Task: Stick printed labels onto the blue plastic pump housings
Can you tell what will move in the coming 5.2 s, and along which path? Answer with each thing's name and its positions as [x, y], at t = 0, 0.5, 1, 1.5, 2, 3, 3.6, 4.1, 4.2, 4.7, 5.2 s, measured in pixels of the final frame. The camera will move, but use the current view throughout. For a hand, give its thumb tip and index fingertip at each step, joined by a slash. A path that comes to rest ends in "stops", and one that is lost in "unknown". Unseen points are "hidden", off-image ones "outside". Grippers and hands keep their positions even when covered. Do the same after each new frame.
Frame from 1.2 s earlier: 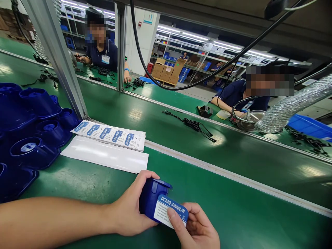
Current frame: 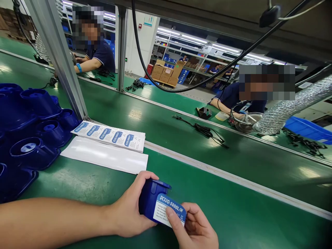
blue plastic pump housing: [153, 199] [154, 202] [159, 206] [162, 207] [155, 187] [159, 201] [159, 205] [158, 205] [158, 205] [157, 207] [154, 215]
blue and white printed label: hidden [169, 215] [167, 216] [167, 222] [167, 187] [166, 205] [165, 209] [165, 210] [165, 210] [164, 210] [156, 221]
left hand: [158, 226]/[158, 183] [157, 222]/[159, 185] [153, 220]/[161, 191] [154, 218]/[168, 202] [158, 215]/[147, 175] [155, 213]/[160, 186] [159, 217]/[159, 190] [159, 219]/[158, 193] [159, 219]/[159, 194] [158, 217]/[157, 195] [161, 206]/[153, 205]

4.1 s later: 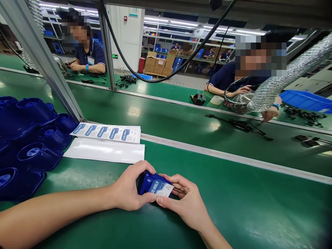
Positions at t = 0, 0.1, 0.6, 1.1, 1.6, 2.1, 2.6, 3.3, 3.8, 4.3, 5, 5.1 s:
blue plastic pump housing: [155, 186] [155, 186] [154, 188] [152, 194] [154, 191] [153, 194] [150, 193] [153, 198] [154, 198] [152, 196] [155, 184] [151, 185]
blue and white printed label: [161, 189] [161, 189] [160, 190] [154, 199] [153, 191] [153, 195] [150, 194] [150, 204] [152, 201] [150, 200] [156, 189] [151, 192]
left hand: [156, 197]/[154, 176] [156, 197]/[154, 177] [156, 196]/[153, 177] [156, 186]/[150, 186] [149, 170]/[154, 177] [147, 174]/[152, 182] [145, 171]/[152, 181] [146, 187]/[150, 190] [148, 183]/[150, 189] [149, 178]/[147, 185] [146, 177]/[153, 166] [146, 179]/[151, 167]
right hand: [156, 199]/[164, 187] [156, 198]/[164, 187] [154, 199]/[159, 182] [160, 185]/[170, 198] [147, 196]/[151, 174] [149, 194]/[150, 176] [146, 196]/[147, 174] [145, 191]/[148, 182] [152, 192]/[151, 180] [161, 192]/[154, 177] [167, 192]/[159, 170] [160, 197]/[157, 173]

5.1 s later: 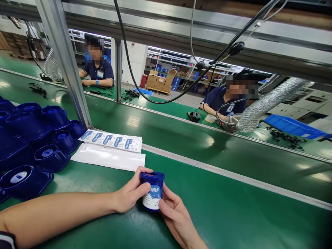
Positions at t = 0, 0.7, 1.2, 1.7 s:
blue and white printed label: [152, 196] [147, 195] [143, 193] [147, 194]
left hand: [149, 184]/[153, 174] [149, 182]/[149, 173] [152, 186]/[148, 170] [153, 211]/[148, 167]
right hand: [160, 201]/[157, 181] [157, 196]/[156, 179] [152, 195]/[154, 181] [157, 193]/[159, 178]

